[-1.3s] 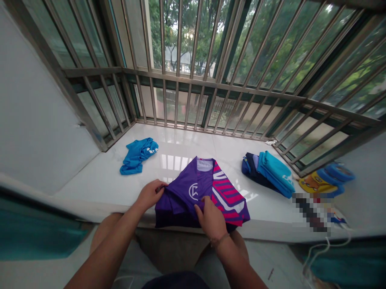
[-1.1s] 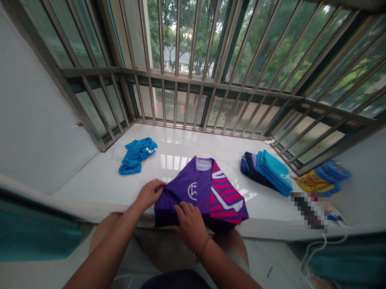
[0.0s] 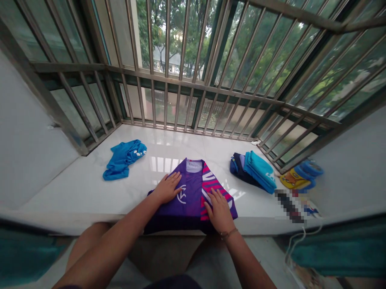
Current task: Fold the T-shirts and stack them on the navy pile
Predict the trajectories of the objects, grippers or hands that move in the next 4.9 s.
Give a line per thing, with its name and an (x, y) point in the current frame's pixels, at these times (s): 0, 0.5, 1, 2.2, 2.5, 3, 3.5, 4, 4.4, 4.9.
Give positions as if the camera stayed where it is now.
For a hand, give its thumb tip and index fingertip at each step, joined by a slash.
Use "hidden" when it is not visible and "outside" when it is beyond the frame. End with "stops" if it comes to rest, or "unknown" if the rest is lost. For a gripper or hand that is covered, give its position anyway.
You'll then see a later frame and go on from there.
purple T-shirt with pink stripes: (191, 197) (185, 195) (183, 193) (181, 194) (181, 193) (181, 193) (181, 194) (183, 192) (183, 203) (181, 202)
left hand: (181, 188)/(183, 177) (175, 175)/(176, 166) (178, 161)/(177, 158) (177, 161)/(178, 161) (175, 157)/(175, 158) (170, 157)/(174, 159) (174, 158)/(172, 158) (169, 162)/(168, 163) (161, 212)/(164, 211) (168, 190)/(169, 178)
right hand: (206, 203)/(205, 194) (205, 176)/(205, 171) (198, 163)/(198, 162) (199, 163)/(200, 164) (199, 163)/(200, 164) (199, 162)/(200, 163) (197, 161)/(197, 161) (204, 167)/(201, 167) (204, 216)/(201, 214) (193, 195)/(195, 183)

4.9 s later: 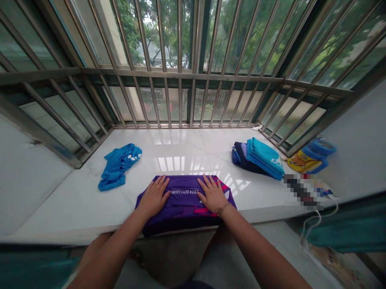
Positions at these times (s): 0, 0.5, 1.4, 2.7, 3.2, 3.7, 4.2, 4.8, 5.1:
purple T-shirt with pink stripes: (185, 202) (183, 194) (183, 191) (184, 201) (182, 210) (182, 215) (182, 193) (181, 192) (180, 181)
left hand: (169, 192)/(169, 179) (170, 174)/(170, 165) (163, 158)/(161, 154) (139, 230)/(136, 231) (142, 239)/(142, 235) (122, 236)/(125, 221) (152, 182)/(154, 176) (148, 185)/(144, 184) (146, 175)/(143, 175)
right hand: (196, 193)/(197, 180) (194, 173)/(194, 163) (202, 157)/(202, 154) (229, 210)/(236, 208) (227, 223)/(229, 225) (239, 216)/(240, 215) (211, 177)/(211, 169) (213, 182)/(214, 177) (215, 172)/(215, 171)

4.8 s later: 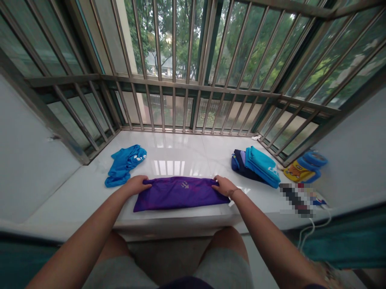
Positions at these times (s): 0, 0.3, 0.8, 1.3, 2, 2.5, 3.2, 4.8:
purple T-shirt with pink stripes: (182, 193) (182, 183) (188, 188) (186, 188) (185, 190) (207, 194) (196, 196) (272, 164)
left hand: (151, 184)/(147, 184) (151, 174)/(147, 175) (141, 203)/(146, 204) (144, 195)/(140, 200) (143, 197)/(138, 201) (141, 193)/(138, 198) (140, 194)/(136, 200) (139, 194)/(134, 201)
right hand: (213, 186)/(214, 181) (215, 176)/(215, 175) (235, 196)/(229, 194) (224, 190)/(228, 191) (225, 199)/(231, 200) (243, 181)/(246, 183) (172, 219)/(172, 201) (279, 144)/(276, 145)

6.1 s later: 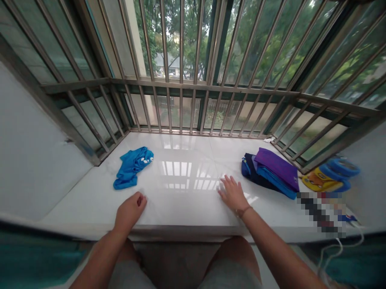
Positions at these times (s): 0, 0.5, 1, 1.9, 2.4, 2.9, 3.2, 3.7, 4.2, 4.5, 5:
blue T-shirt with white logo: (133, 166) (138, 159) (137, 168) (146, 177) (149, 173) (146, 178) stops
left hand: (144, 197)/(141, 203) (139, 172)/(129, 163) (142, 187)/(136, 179) (159, 197)/(156, 185) (165, 184)/(163, 174) (159, 186)/(156, 186) (159, 185)/(156, 188) (161, 185)/(155, 190) (159, 183)/(155, 182) (160, 183)/(155, 181) (162, 183)/(158, 180)
right hand: (221, 191)/(221, 181) (214, 254)/(210, 227) outside/(206, 283) outside/(200, 287) (202, 283)/(200, 279) (202, 277)/(201, 275) (201, 276)/(202, 275) (202, 274)/(202, 274) stops

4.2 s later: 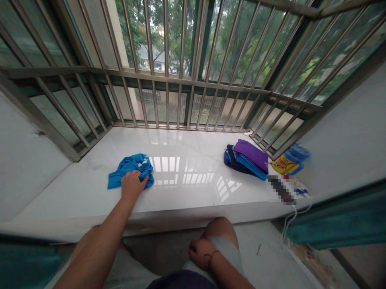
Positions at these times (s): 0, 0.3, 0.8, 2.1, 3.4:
blue T-shirt with white logo: (132, 170) (132, 170) (132, 169) (129, 177) (157, 224)
left hand: (147, 175)/(142, 175) (147, 174)/(142, 173) (150, 175)/(145, 172) (130, 170)/(129, 171) (166, 203)/(165, 207)
right hand: (190, 251)/(190, 251) (190, 250)/(190, 250) (191, 250)/(190, 250) (190, 247)/(189, 248) (163, 237)/(160, 221)

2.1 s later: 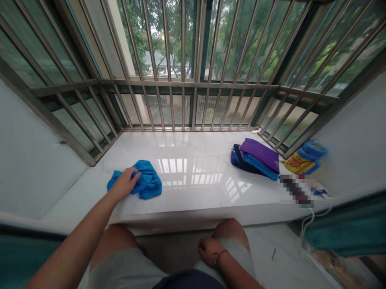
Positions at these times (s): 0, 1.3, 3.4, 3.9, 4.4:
blue T-shirt with white logo: (139, 180) (165, 225) (176, 274) (184, 231) (173, 209)
left hand: (140, 173)/(139, 174) (172, 205)/(171, 209) unknown
right hand: (200, 249)/(199, 250) (172, 238)/(168, 222) (182, 263)/(177, 253) (228, 235)/(224, 234) (233, 178)/(232, 175)

